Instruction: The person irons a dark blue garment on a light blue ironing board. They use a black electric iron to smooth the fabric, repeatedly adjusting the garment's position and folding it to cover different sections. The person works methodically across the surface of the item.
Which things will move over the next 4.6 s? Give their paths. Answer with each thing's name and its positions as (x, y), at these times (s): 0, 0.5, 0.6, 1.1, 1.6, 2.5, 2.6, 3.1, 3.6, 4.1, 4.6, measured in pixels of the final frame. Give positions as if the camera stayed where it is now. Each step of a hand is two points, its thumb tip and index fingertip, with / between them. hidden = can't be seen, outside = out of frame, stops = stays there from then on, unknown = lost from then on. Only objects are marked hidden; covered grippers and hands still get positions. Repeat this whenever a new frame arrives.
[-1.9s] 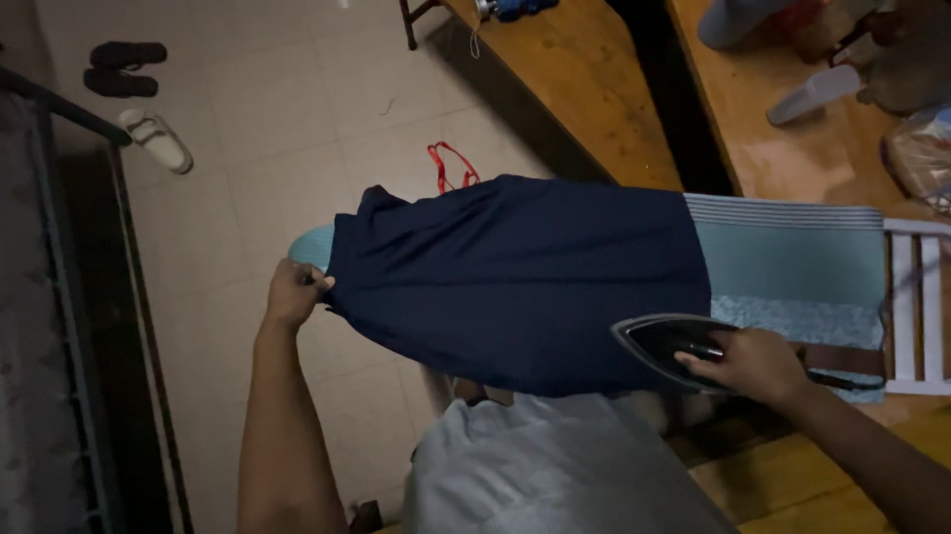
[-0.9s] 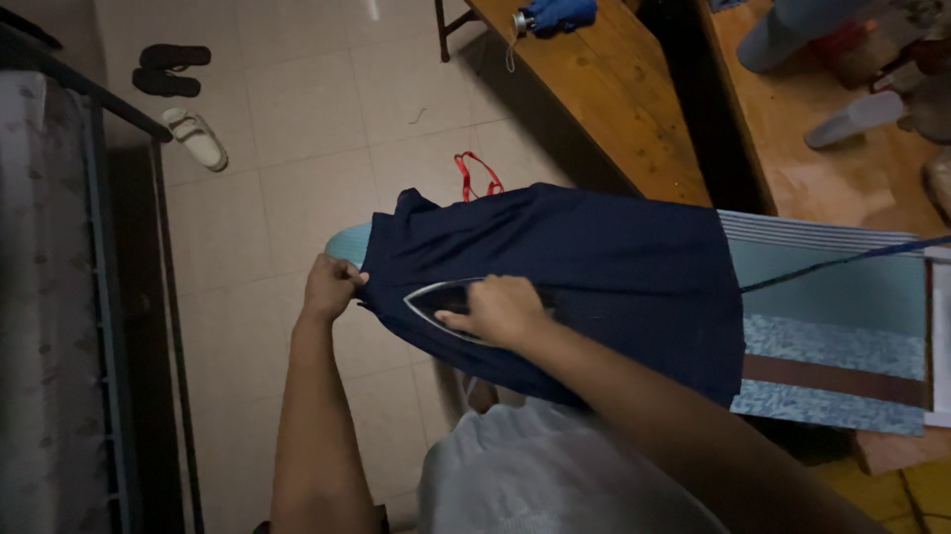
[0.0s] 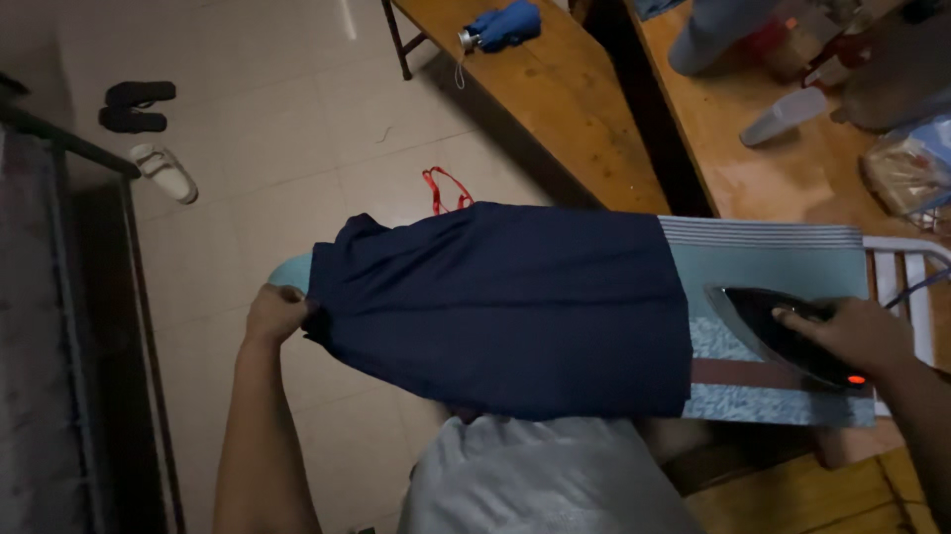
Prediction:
black electric iron: (795, 335) (813, 334) (817, 334) (842, 333) (842, 333) (842, 333) (842, 333) (842, 333) (810, 328) (692, 326) (502, 316)
left hand: (312, 305)/(302, 310) (324, 273)/(317, 274) (323, 276)/(318, 277) (316, 277)/(321, 277) (451, 322)/(446, 277) (562, 387)/(576, 343) (576, 391)/(590, 345) (520, 313)/(513, 262) (309, 293)/(296, 293) (321, 295)/(310, 298) (318, 293)/(309, 301)
right hand: (770, 316)/(806, 317) (619, 211)/(635, 216) (620, 209)/(627, 211) (732, 322)/(731, 318) (684, 296)/(683, 288) (713, 267)/(706, 268) (692, 268)/(691, 260) (663, 282)/(673, 248) (770, 305)/(798, 316) (661, 316)/(684, 317) (484, 323)/(523, 315)

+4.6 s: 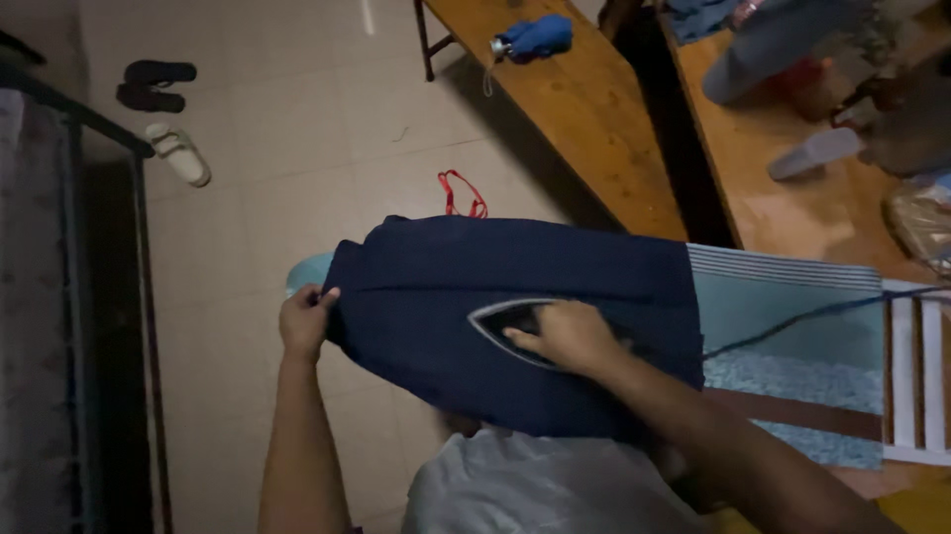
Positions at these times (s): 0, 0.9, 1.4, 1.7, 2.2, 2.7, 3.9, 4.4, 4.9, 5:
black electric iron: (542, 335) (688, 364) (552, 328) (456, 317) (399, 330) (407, 331) (569, 329) (429, 318) (421, 332) (464, 335)
right hand: (506, 334)/(545, 328) (667, 362)/(698, 369) (528, 320)/(569, 324) (430, 310)/(475, 311) (375, 331)/(419, 323) (371, 341)/(415, 327) (539, 319)/(582, 322) (390, 314)/(435, 310) (384, 345)/(427, 333) (428, 342)/(476, 334)

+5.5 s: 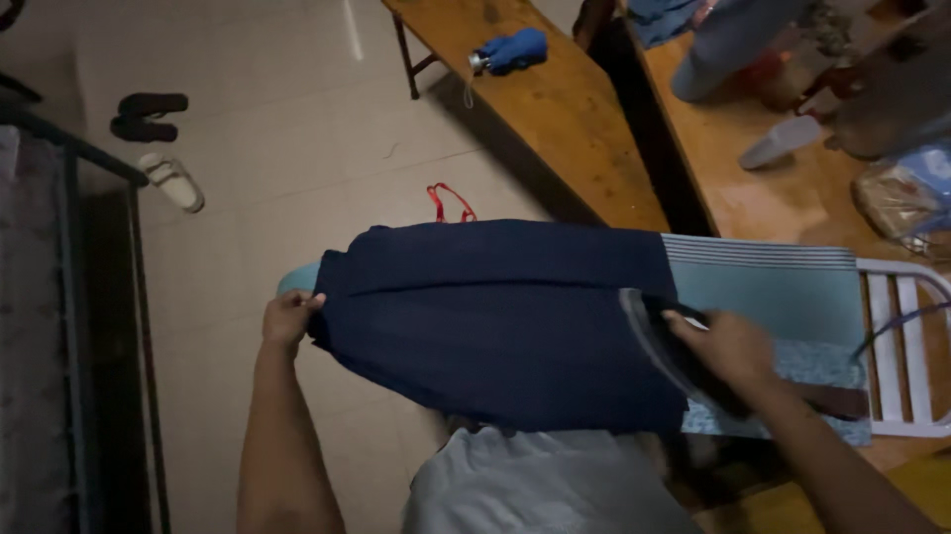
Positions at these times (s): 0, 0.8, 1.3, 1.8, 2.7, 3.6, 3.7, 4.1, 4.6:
black electric iron: (691, 353) (758, 353) (803, 353) stops
left hand: (324, 298)/(316, 309) (317, 271)/(309, 274) (317, 273)/(316, 275) (452, 303)/(447, 263) (619, 349)/(641, 324) (610, 342)/(599, 288) (618, 351)/(607, 297) (662, 381)/(666, 330) (575, 312)/(581, 271)
right hand: (669, 316)/(698, 341) (605, 234)/(625, 236) (711, 287)/(706, 277) (672, 300)/(672, 286) (658, 249)/(668, 238) (686, 282)/(677, 258) (683, 281)/(675, 255) (685, 286)/(678, 253) (690, 286)/(680, 257)

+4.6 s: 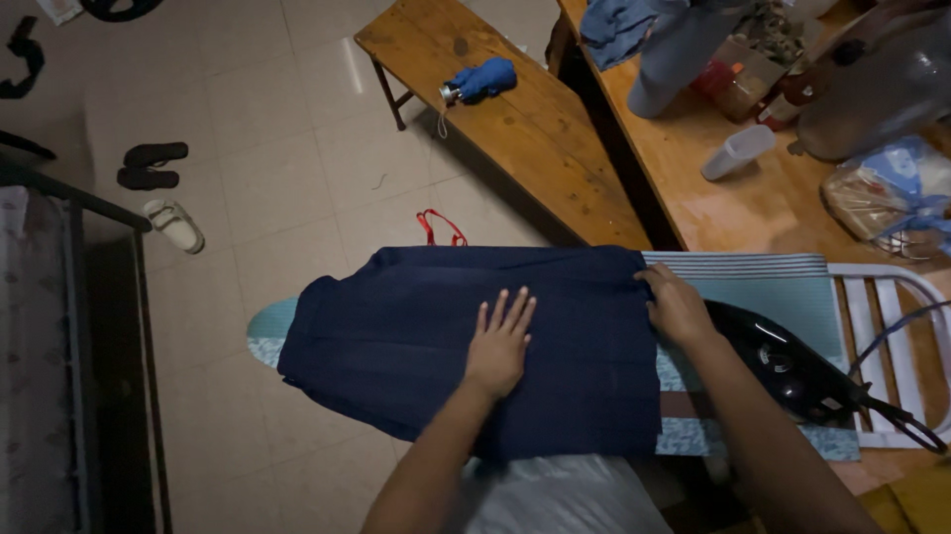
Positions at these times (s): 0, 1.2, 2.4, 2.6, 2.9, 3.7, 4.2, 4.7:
black electric iron: (779, 362) (764, 355) (645, 339) (647, 339) (620, 339) (451, 335) (532, 341) (605, 352)
left hand: (532, 335)/(536, 294) (538, 349)/(546, 313) (316, 296)/(288, 304) (294, 304)/(279, 307) (292, 311)/(279, 324) stops
right hand: (650, 303)/(637, 274) (725, 322)/(764, 320) (608, 325)/(646, 340) (608, 325)/(644, 340) (574, 330)/(610, 344) (391, 342)/(442, 341) (484, 345)/(535, 349) (556, 348)/(601, 360)

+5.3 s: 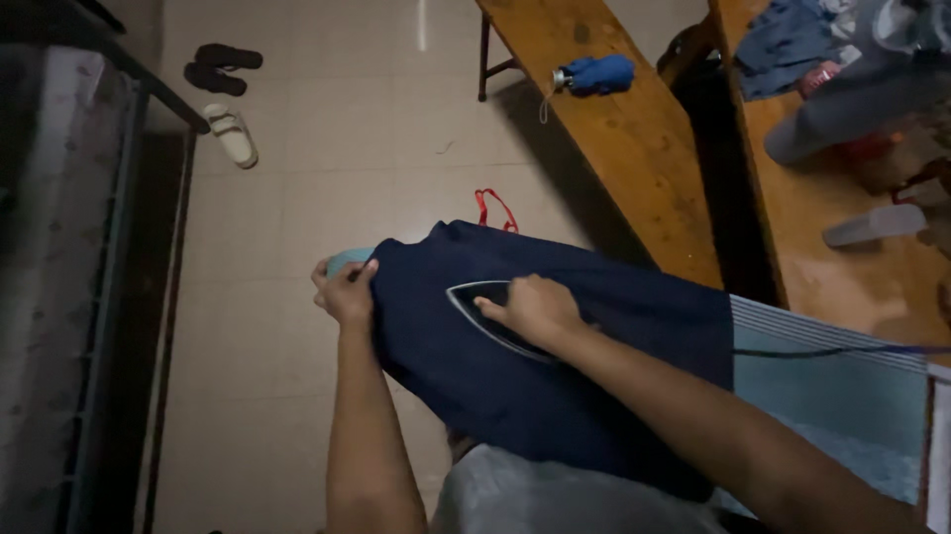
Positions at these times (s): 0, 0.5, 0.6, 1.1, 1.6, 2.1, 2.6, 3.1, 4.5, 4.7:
black electric iron: (516, 317) (454, 307) (453, 307) (468, 309) (664, 371) (702, 388) (551, 345) (451, 318) (835, 431) (865, 437)
left hand: (377, 265)/(364, 268) (370, 264)/(365, 267) (356, 261)/(361, 264) (371, 261)/(367, 269) (379, 271)/(364, 272) (371, 270)/(360, 275) (371, 270)/(358, 276) (369, 270)/(358, 276) (358, 281)/(328, 279) (367, 323)/(352, 329)
right hand: (475, 307)/(523, 320) (409, 295)/(451, 298) (405, 295)/(449, 298) (427, 301)/(473, 300) (642, 362)/(677, 385) (680, 382)/(709, 395) (514, 341)/(565, 353) (406, 314)/(451, 312) (826, 397)/(843, 412) (857, 401)/(882, 413)

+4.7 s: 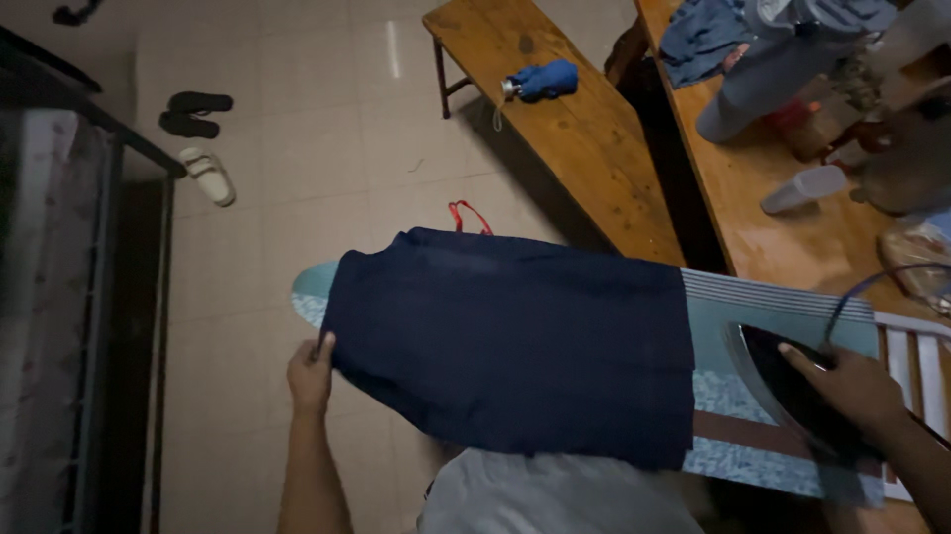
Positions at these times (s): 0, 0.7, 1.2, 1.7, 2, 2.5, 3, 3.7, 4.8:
dark blue garment: (513, 347) outside outside outside (458, 484) (565, 506) (580, 379) (560, 349) (545, 352)
black electric iron: (805, 389) (810, 379) (810, 379) (810, 379) (810, 379) (810, 379) (810, 379) (810, 379) (574, 288)
left hand: (328, 334)/(315, 341) outside outside outside outside outside/(450, 511) (471, 319)/(485, 308) (576, 304)/(583, 266) (474, 261)/(461, 264)
right hand: (786, 352)/(814, 362) (454, 379)/(440, 315) outside outside/(507, 526) outside outside (733, 356)/(733, 345) (713, 290)/(730, 282) (544, 271)/(584, 270)

